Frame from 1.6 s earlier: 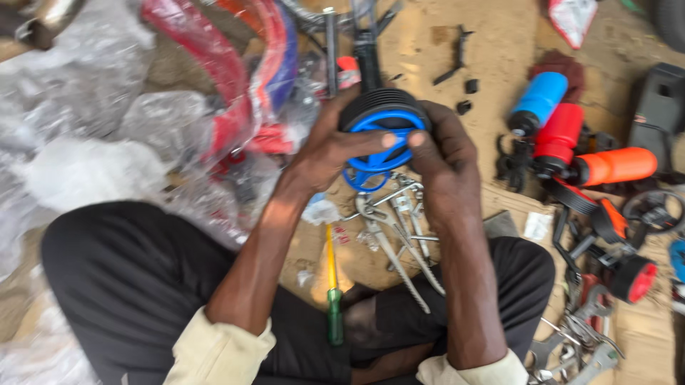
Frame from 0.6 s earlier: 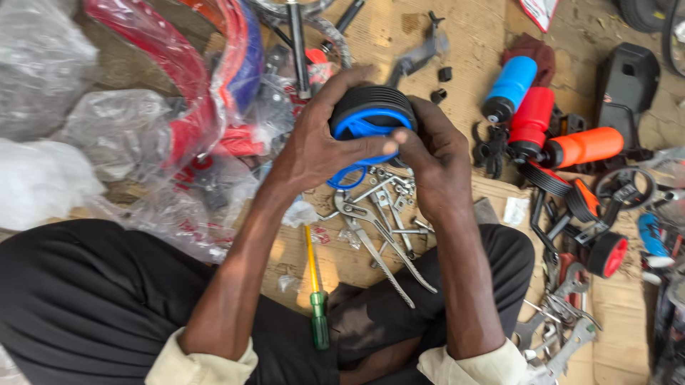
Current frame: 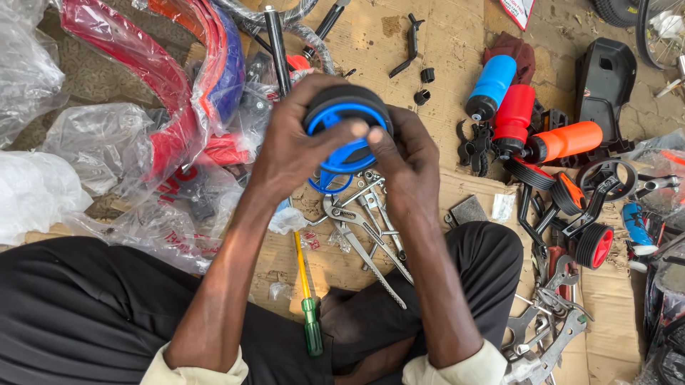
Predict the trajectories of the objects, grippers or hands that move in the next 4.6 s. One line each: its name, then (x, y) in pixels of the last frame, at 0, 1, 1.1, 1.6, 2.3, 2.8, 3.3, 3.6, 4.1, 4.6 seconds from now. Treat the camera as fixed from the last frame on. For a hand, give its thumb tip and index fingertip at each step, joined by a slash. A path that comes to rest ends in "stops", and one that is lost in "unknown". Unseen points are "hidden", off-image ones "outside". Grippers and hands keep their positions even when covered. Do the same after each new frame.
black training wheel with blue hubcap: (348, 129) (357, 146) (358, 149) (353, 149) (343, 145) (352, 156) (350, 153) (339, 126) (494, 83) outside
left hand: (365, 132)/(349, 88) (376, 170)/(353, 116) (375, 170)/(351, 122) (370, 168)/(351, 120) (351, 132)/(341, 100) (361, 146)/(358, 122) (371, 152)/(351, 133) (328, 101)/(319, 91) (378, 140)/(376, 172) (303, 100)/(317, 162)
right hand: (373, 129)/(372, 112) (380, 147)/(379, 126) (379, 146)/(380, 124) (371, 149)/(373, 130) (363, 151)/(360, 133) (363, 145)/(367, 120) (363, 151)/(365, 126) (376, 132)/(374, 106) (451, 154)/(445, 151) (621, 211)/(592, 201)

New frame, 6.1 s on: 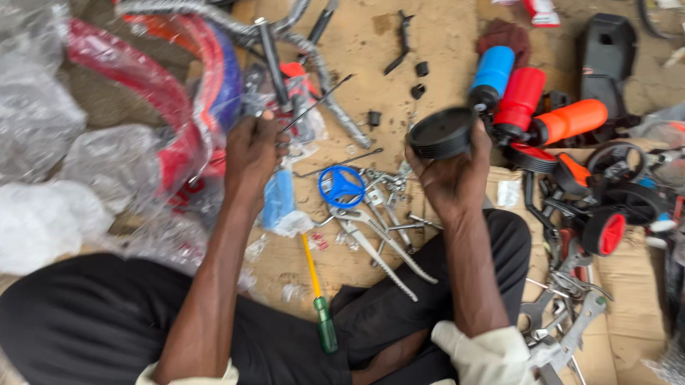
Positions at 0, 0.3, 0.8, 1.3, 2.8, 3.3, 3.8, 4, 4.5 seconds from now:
plain black training wheel: (442, 134) (347, 183) (317, 121) (300, 116) (376, 104) (300, 108) (314, 115) (318, 118) (332, 134)
bent black metal wheel bracket: (405, 43) (405, 43) (415, 34) (405, 129) (387, 165) (310, 163) hidden hidden hidden
left hand: (271, 109)/(280, 130) (352, 157)/(349, 164) (289, 97)/(306, 94) (278, 104)/(283, 93) (228, 101)/(234, 76) (275, 106)/(297, 92) (321, 133)/(317, 126) (322, 132)/(321, 127) (330, 125)/(324, 147)
right hand: (479, 131)/(447, 120) (339, 218)/(368, 158) (404, 56)/(427, 55) (396, 162)/(397, 138) (379, 175)/(376, 156) (352, 184)/(344, 177) (438, 152)/(438, 153) (442, 140)/(444, 142) (422, 143)/(425, 141)

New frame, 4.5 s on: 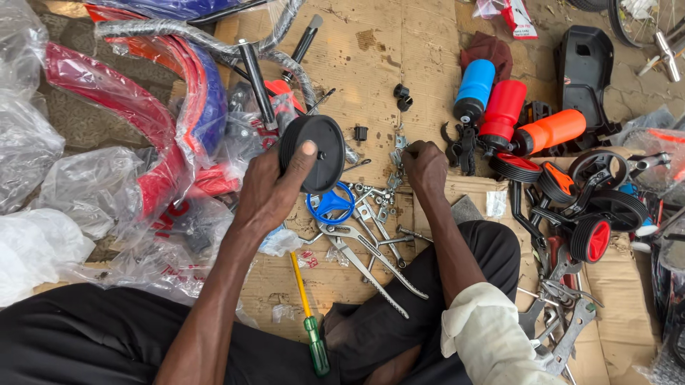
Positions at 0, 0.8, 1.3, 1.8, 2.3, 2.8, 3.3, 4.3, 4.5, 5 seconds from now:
plain black training wheel: (314, 154) (320, 145) (313, 160) (308, 179) (305, 170) (302, 163) (303, 164) (302, 164) (301, 164) (310, 162)
bent black metal wheel bracket: hidden hidden (221, 207) (216, 237) (279, 217) (278, 213) (279, 209) hidden hidden hidden
small metal washer: hidden hidden (347, 163) (309, 174) (304, 164) (302, 158) (305, 159) hidden hidden hidden
left hand: (309, 147)/(306, 166) (322, 172)/(303, 129) (319, 184)/(305, 175) (292, 150)/(307, 169) (280, 148)/(293, 160) (287, 155)/(303, 159) (290, 157)/(304, 161) (299, 163)/(297, 147) (295, 163)/(297, 148) (306, 167)/(306, 145)
right hand: (407, 155)/(410, 152) (404, 154)/(407, 152) (355, 166)/(361, 165) (324, 187)/(314, 180) (346, 162)/(350, 152) (327, 165)/(333, 142) (322, 167)/(327, 144) (333, 165)/(337, 155) (318, 172)/(321, 159) (336, 167)/(329, 164)

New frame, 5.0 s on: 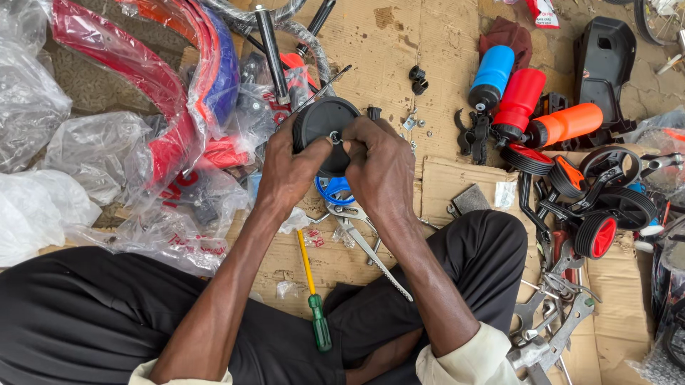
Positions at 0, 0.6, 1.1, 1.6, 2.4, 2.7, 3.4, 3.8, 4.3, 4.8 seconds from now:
plain black training wheel: (329, 137) (331, 141) (331, 145) (316, 109) (328, 209) (316, 188) (295, 156) (293, 160) (288, 163) (293, 170)
bent black metal wheel bracket: hidden hidden hidden hidden hidden hidden (226, 102) (220, 97) (216, 99) (235, 87)
silver slip-joint pliers: (359, 233) (359, 233) (359, 233) (359, 233) (359, 233) (359, 233) (364, 232) (343, 223) (358, 228) (337, 220)
metal cotter pin: (338, 138) (341, 144) (334, 125) (326, 105) (332, 212) (317, 185) (300, 157) (302, 162) (296, 165) (296, 163)
left hand: (325, 141)/(325, 119) (327, 147)/(327, 142) (330, 147)/(337, 133) (311, 121)/(298, 85) (348, 154)/(353, 178) (320, 144)/(331, 151) (260, 112)/(256, 128) (252, 114)/(253, 124) (247, 114)/(247, 125) (264, 115)/(262, 119)
right hand: (355, 144)/(350, 139) (355, 147)/(365, 126) (357, 155)/(365, 136) (364, 157)/(382, 137) (354, 168)/(344, 159) (359, 170)/(375, 135) (343, 255)/(349, 219) (323, 242)/(347, 185) (341, 244)/(364, 196) (323, 236)/(338, 193)

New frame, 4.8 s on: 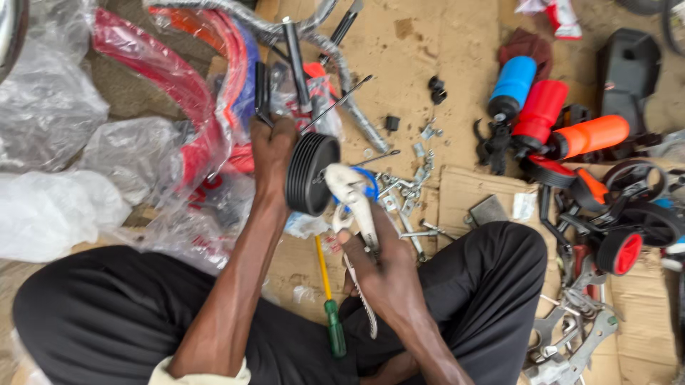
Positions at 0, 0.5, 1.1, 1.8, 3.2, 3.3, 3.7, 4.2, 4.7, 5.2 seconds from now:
plain black training wheel: (314, 173) (316, 156) (325, 174) (328, 173) (329, 168) (327, 166) (329, 172) (329, 173) (329, 175) (334, 177)
bent black metal wheel bracket: (262, 94) (256, 79) (290, 72) (290, 71) (278, 72) (272, 68) (287, 69) (287, 71) (291, 72) (297, 75)
silver slip-joint pliers: (358, 219) (376, 244) (338, 241) (341, 240) (347, 238) (348, 242) stops
metal cotter pin: (316, 166) (316, 163) (324, 185) (327, 184) (329, 180) (327, 178) (331, 182) (330, 182) (330, 186) (334, 187)
left hand: (288, 121)/(286, 125) (276, 93)/(288, 102) (299, 89)/(317, 96) (301, 90)/(318, 95) (289, 87)/(307, 93) (283, 90)/(305, 92) (297, 90)/(316, 93) (300, 92)/(316, 95) (302, 91)/(320, 94) (310, 93)/(326, 97)
right hand: (342, 236)/(357, 195) (357, 250)/(335, 234) (352, 275)/(306, 247) (361, 270)/(311, 250) (354, 262)/(308, 247) (360, 266)/(310, 252) (367, 251)/(318, 249) (368, 248)/(311, 245) (367, 241)/(315, 245) (357, 251)/(313, 242)

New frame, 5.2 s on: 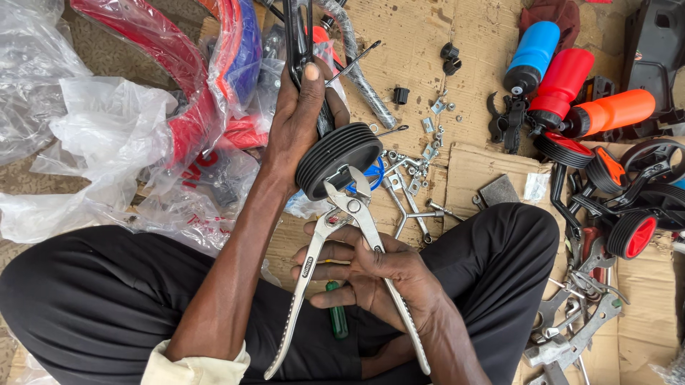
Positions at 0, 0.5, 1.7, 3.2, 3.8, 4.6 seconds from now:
plain black training wheel: (338, 161) (324, 139) (323, 157) (323, 192) (299, 137) (317, 149)
bent black metal wheel bracket: (299, 45) (270, 38) (302, 49) (355, 107) (261, 21) (296, 30)
silver slip-joint pliers: (348, 235) (379, 219) (370, 220) (381, 225) (369, 221) (356, 222)
metal cotter pin: (338, 172) (331, 144) (330, 162) (326, 200) (303, 145) (324, 157)
left hand: (313, 66)/(331, 70) (282, 61)/(305, 69) (325, 80)/(325, 78) (351, 147)/(342, 142) (292, 50)/(294, 46) (320, 58)/(320, 48)
right hand: (362, 245)/(314, 232) (380, 211)/(346, 212) (367, 247)/(350, 250) (410, 235)/(401, 212) (359, 251)/(343, 232) (339, 236)/(325, 253)

